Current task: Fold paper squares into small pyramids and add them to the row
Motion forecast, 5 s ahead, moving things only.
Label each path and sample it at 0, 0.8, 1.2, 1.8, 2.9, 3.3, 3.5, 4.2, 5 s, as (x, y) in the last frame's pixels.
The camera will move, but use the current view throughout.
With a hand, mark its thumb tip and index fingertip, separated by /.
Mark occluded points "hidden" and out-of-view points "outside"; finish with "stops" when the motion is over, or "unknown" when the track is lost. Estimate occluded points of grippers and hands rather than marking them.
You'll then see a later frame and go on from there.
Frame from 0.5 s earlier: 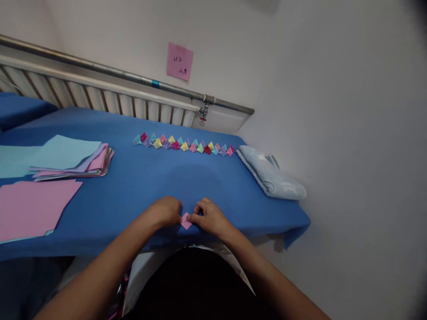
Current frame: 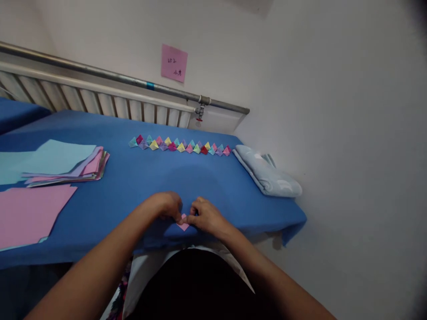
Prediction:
small pink origami pyramid: (183, 222) (185, 226) (186, 224) (188, 205) (187, 220) stops
left hand: (181, 226)/(176, 222) (181, 226)/(183, 218) (181, 220)/(188, 219) (189, 208)/(184, 208) (184, 226)/(188, 224) (184, 221)/(187, 221) (183, 219)/(185, 221) (184, 216)/(183, 221) (184, 213)/(180, 220)
right hand: (185, 219)/(192, 219) (193, 222)/(197, 217) (202, 209)/(204, 207) (189, 209)/(191, 212) (193, 224)/(187, 221) (193, 221)/(189, 222) (194, 220)/(191, 221) (191, 213)/(194, 221) (190, 212)/(195, 220)

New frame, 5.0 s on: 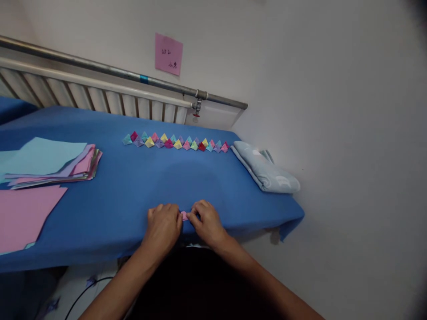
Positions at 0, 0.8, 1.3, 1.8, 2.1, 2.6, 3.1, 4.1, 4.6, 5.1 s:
small pink origami pyramid: (185, 216) (185, 217) (183, 217) (182, 216) (182, 218) (183, 218) (185, 216) (177, 227) (163, 188) (179, 145)
left hand: (181, 212)/(178, 218) (181, 216)/(181, 217) (173, 232)/(183, 219) (169, 234)/(181, 220) (169, 236)/(180, 222) (168, 235)/(179, 222) (173, 232)/(185, 216) (167, 233)/(173, 228) (160, 190)/(159, 199) (178, 148)/(177, 149)
right hand: (188, 211)/(193, 218) (184, 213)/(192, 216) (185, 215)/(192, 217) (183, 216)/(190, 216) (182, 216)/(191, 216) (191, 218)/(193, 214) (191, 217)/(193, 214) (206, 204)/(208, 207) (205, 203)/(208, 208) (203, 173)/(201, 177)

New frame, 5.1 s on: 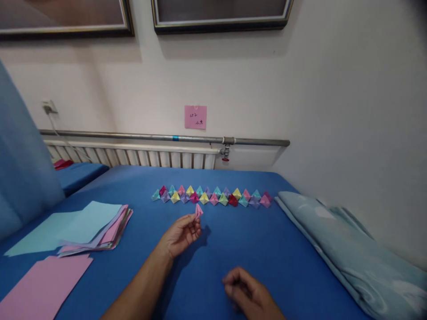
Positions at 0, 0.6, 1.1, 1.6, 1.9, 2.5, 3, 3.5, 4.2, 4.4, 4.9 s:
small pink origami pyramid: (198, 212) (200, 208) (196, 215) (195, 221) (198, 218) (196, 223) (196, 224) (195, 224) (194, 224) (193, 226) (191, 227)
left hand: (197, 216)/(196, 217) (197, 208)/(198, 210) (195, 207)/(194, 213) (195, 211)/(195, 214) (197, 214)/(198, 215) (195, 218)/(196, 223) (193, 219)/(195, 223) (192, 221)/(192, 223) (186, 219)/(186, 220) (188, 219)/(187, 221) (187, 223)/(187, 222)
right hand: (227, 268)/(225, 271) (203, 207)/(202, 207) (200, 214)/(199, 212) (198, 216)/(196, 218) (200, 215)/(198, 217) (200, 219)/(196, 221) (204, 222)/(201, 225) (204, 222)/(202, 225) (202, 227)/(198, 229) (201, 228)/(198, 232) (201, 231)/(198, 235)

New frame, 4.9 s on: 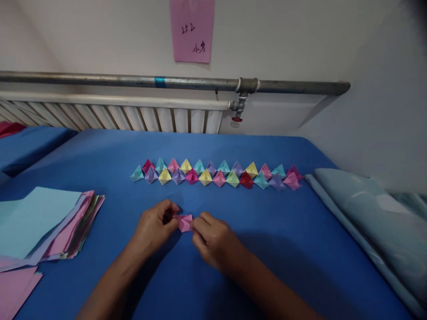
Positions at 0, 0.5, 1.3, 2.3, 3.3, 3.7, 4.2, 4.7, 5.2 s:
small pink origami pyramid: (185, 223) (190, 232) (190, 226) (192, 225) (194, 226) (191, 221) (191, 229) stops
left hand: (178, 217)/(179, 213) (182, 221)/(186, 218) (185, 220)/(190, 222) (189, 221)/(189, 221) (187, 215)/(190, 217) (182, 216)/(177, 226) (185, 222)/(192, 218) (188, 224)/(190, 222) (184, 220)/(189, 224)
right hand: (199, 230)/(194, 236) (195, 222)/(191, 218) (195, 219)/(193, 223) (195, 218)/(194, 220) (195, 216)/(191, 215) (202, 224)/(201, 215) (198, 227)/(195, 214) (199, 224)/(193, 218) (198, 222)/(194, 223)

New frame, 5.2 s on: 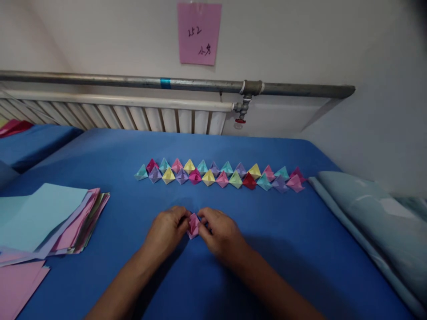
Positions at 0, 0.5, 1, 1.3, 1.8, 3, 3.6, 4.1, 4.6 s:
small pink origami pyramid: (193, 226) (194, 224) (195, 225) (195, 224) (195, 222) (195, 223) (195, 219) stops
left hand: (188, 219)/(192, 224) (190, 218)/(192, 221) (191, 215)/(191, 223) (191, 215)/(194, 222) (192, 217)/(193, 222) (194, 218)/(195, 222) (192, 215)/(193, 217) (183, 222)/(190, 217) (191, 227)/(193, 227)
right hand: (201, 222)/(197, 222) (200, 218)/(199, 223) (199, 216)/(199, 221) (199, 215)/(199, 221) (200, 215)/(199, 220) (200, 219)/(198, 221) (200, 213)/(199, 218) (205, 214)/(203, 213) (201, 227)/(196, 226)

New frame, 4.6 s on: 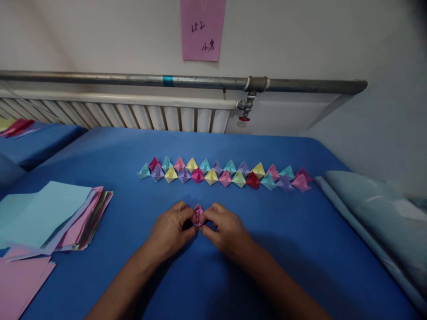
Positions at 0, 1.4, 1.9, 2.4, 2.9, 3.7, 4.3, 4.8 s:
small pink origami pyramid: (198, 216) (197, 215) (195, 215) (198, 214) (141, 188) (145, 183) stops
left hand: (194, 226)/(196, 226) (192, 209)/(191, 214) (181, 210)/(183, 212) (192, 221)/(195, 226) (138, 194)/(138, 195) (145, 189)/(140, 187) (147, 186)/(144, 183) (142, 189)/(146, 187)
right hand: (204, 227)/(199, 226) (202, 208)/(202, 214) (212, 202)/(211, 205) stops

